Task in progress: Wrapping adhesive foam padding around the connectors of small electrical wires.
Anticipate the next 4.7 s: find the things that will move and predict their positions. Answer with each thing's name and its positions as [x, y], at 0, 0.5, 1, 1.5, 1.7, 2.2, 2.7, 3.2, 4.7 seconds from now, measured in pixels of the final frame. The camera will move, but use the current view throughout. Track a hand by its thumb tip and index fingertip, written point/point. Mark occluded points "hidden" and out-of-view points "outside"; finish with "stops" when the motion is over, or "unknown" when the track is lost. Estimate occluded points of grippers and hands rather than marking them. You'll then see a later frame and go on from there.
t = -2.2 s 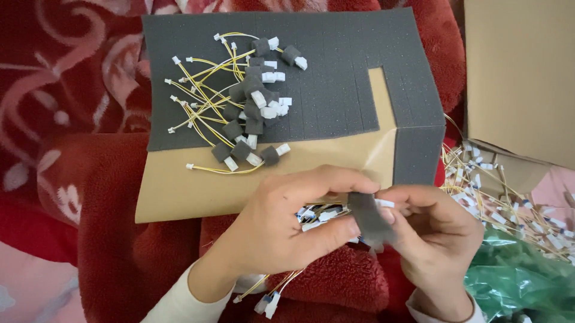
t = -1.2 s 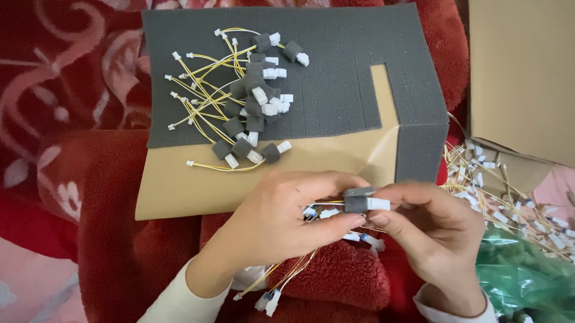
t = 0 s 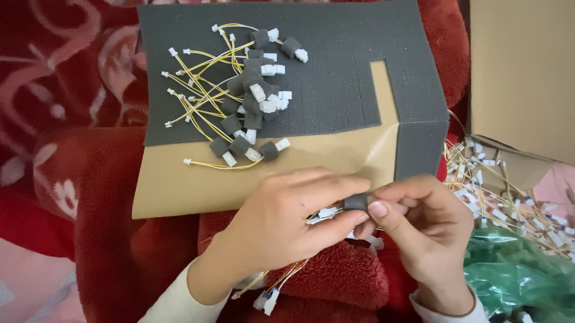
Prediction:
yellow-white wire with gray foam wrap: [354, 203] [348, 192] [259, 139] stops
yellow-white wire with white connectors: hidden hidden hidden [400, 237] [505, 123] [405, 139] [421, 131] [419, 85] [338, 140]
gray adhesive foam strip: [404, 150] [404, 150] [404, 150] [404, 150] [404, 150] [405, 141] [390, 135] [425, 188] [348, 242]
left hand: [360, 213]/[367, 189] [348, 199]/[351, 191] [353, 222]/[347, 226] [400, 221]/[387, 222] [392, 190]/[403, 177] [397, 173]/[394, 182] [327, 155]/[340, 152] [400, 215]/[398, 223] [367, 199]/[364, 196]
right hand: [373, 206]/[379, 200] [368, 206]/[358, 187] [415, 204]/[406, 198] [417, 242]/[402, 243] [516, 165]/[501, 184] [441, 167]/[424, 174] [448, 158]/[429, 172] [456, 124]/[443, 132] [393, 197]/[376, 162]

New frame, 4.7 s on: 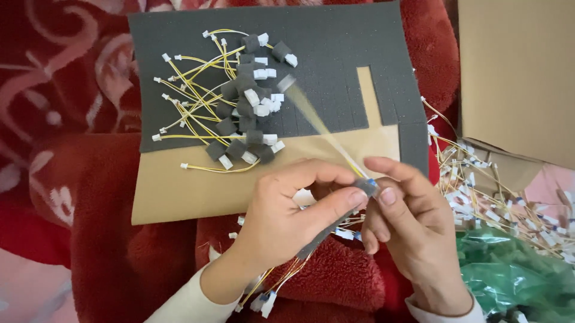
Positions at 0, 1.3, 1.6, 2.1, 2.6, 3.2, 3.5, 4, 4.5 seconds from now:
yellow-white wire with white connectors: [331, 139] [326, 164] [313, 168] [310, 161] [307, 197] [319, 199] [315, 199] [319, 207] [318, 206]
gray adhesive foam strip: [334, 223] hidden [343, 191] [361, 166] [356, 171] [372, 204] [353, 194] [352, 197] [351, 202]
left hand: [359, 195]/[356, 192] [359, 192]/[356, 157] [355, 201]/[359, 154] [316, 189]/[334, 164] [338, 175]/[330, 184] [350, 214]/[364, 178] [353, 204]/[366, 185] [351, 216]/[363, 196] [353, 217]/[363, 197]
right hand: [385, 194]/[368, 161] [362, 214]/[350, 213] [380, 202]/[381, 196] [365, 206]/[372, 194] [366, 213]/[365, 206] [379, 202]/[374, 201] [378, 213]/[381, 186] [369, 223]/[377, 203] [370, 225]/[376, 195]

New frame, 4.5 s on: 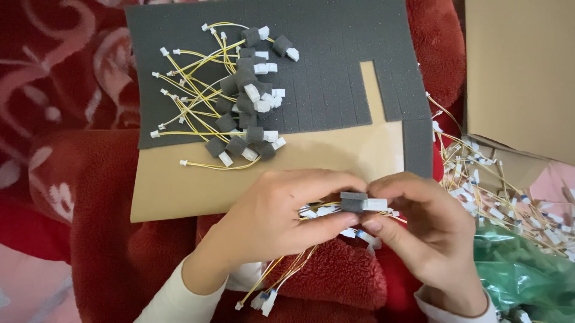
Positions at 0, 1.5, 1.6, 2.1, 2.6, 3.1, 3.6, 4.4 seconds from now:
yellow-white wire with white connectors: [319, 205] [322, 214] [323, 214] [218, 120] [203, 131] stops
gray adhesive foam strip: [353, 202] [357, 216] [356, 214] [231, 116] [232, 122] stops
yellow-white wire with white connectors: hidden hidden hidden hidden hidden [346, 205] [366, 187] [457, 215]
yellow-white wire with white connectors: hidden hidden hidden hidden hidden [330, 250] [293, 164] hidden
left hand: [355, 217]/[365, 197] [353, 221]/[360, 211] [352, 222]/[355, 216] [231, 122]/[230, 97] [311, 248]/[292, 248] [351, 207]/[332, 222] [387, 208]/[364, 219] [374, 174]/[361, 165]
right hand: [373, 224]/[379, 193] [375, 218]/[373, 215] [372, 218]/[367, 210] [398, 218]/[391, 210] [395, 217]/[387, 210] [371, 253]/[356, 193] [394, 190]/[387, 174] [503, 173]/[487, 168]

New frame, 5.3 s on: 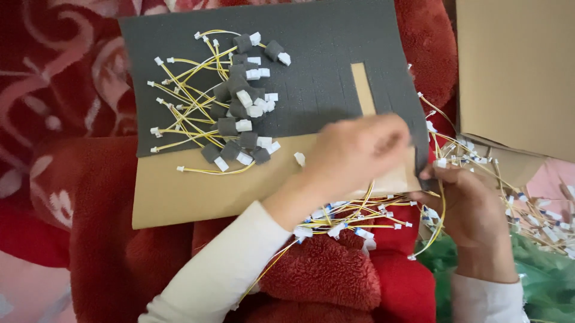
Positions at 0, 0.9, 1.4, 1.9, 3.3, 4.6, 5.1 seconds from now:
yellow-white wire with white connectors: [442, 215] [409, 246] [408, 236] [394, 234] [321, 152] [317, 151] [306, 181]
gray adhesive foam strip: [406, 135] [340, 162] [329, 156] [318, 186] [333, 219] [356, 184] [348, 188]
left hand: [403, 143]/[401, 145] [335, 161]/[341, 152] [359, 194]/[354, 183] [332, 197]/[336, 209] [363, 190]/[355, 205] [363, 194]/[354, 154] [369, 237]/[348, 181]
right hand: [447, 177]/[438, 176] [405, 219]/[378, 230] [423, 202]/[396, 217] [395, 210]/[373, 222] [384, 199]/[385, 189] [394, 203]/[402, 196] [381, 216]/[380, 209]

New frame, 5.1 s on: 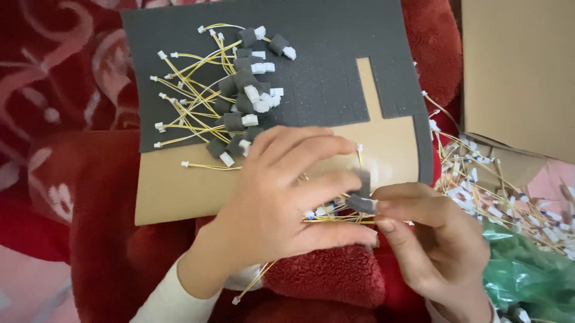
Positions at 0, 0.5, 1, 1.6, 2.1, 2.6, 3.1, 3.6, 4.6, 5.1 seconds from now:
yellow-white wire with white connectors: [310, 182] [327, 207] [339, 193] [331, 205] [329, 213] [328, 215] [338, 222] [338, 220] [328, 223] [319, 198]
gray adhesive foam strip: [361, 193] [362, 164] [377, 206] [367, 204] [364, 210] [360, 214] [356, 218] [355, 217] [361, 228] [343, 188]
left hand: [376, 241]/[354, 184] [359, 177]/[362, 104] [377, 241]/[391, 152] [369, 216]/[379, 195] [366, 230]/[376, 200] [363, 236]/[376, 197] [363, 236]/[363, 195] [347, 197]/[359, 207] [357, 233]/[359, 231] [335, 202]/[338, 204]
right hand: [386, 219]/[386, 212] [380, 219]/[377, 209] [400, 205]/[402, 194] [381, 219]/[395, 204] [381, 223]/[387, 206] [382, 222]/[387, 206] [374, 214]/[378, 203] [369, 228]/[379, 214] [384, 228]/[378, 218] [386, 202]/[364, 188]

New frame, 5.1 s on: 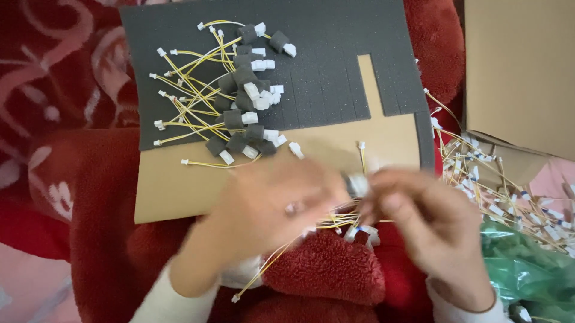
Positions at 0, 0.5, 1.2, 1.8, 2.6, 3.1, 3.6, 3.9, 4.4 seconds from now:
yellow-white wire with white connectors: [319, 196] [265, 158] [200, 114] stops
gray adhesive foam strip: [344, 186] [293, 149] [233, 106] stops
yellow-white wire with white connectors: [364, 168] [360, 188] [492, 115] [487, 112] [492, 93] [464, 73] [481, 120] [465, 121] [467, 124]
gray adhesive foam strip: [426, 144] [426, 144] [426, 144] [419, 132] [420, 131] [389, 116] [377, 139] [357, 159] [343, 173]
left hand: [336, 200]/[338, 202] [305, 152]/[308, 137] [357, 100]/[343, 94] [427, 180]/[425, 181] [402, 119]/[405, 130] [351, 110]/[362, 119] [356, 136]/[357, 135] [369, 172]/[359, 144] [349, 171]/[344, 168]
right hand: [387, 200]/[365, 186] [338, 226]/[362, 237] [472, 173]/[469, 188] [475, 150]/[430, 136] [471, 136]/[462, 144] [452, 118]/[445, 127] [450, 191]/[426, 188] [435, 192]/[418, 199] [421, 193]/[410, 192]

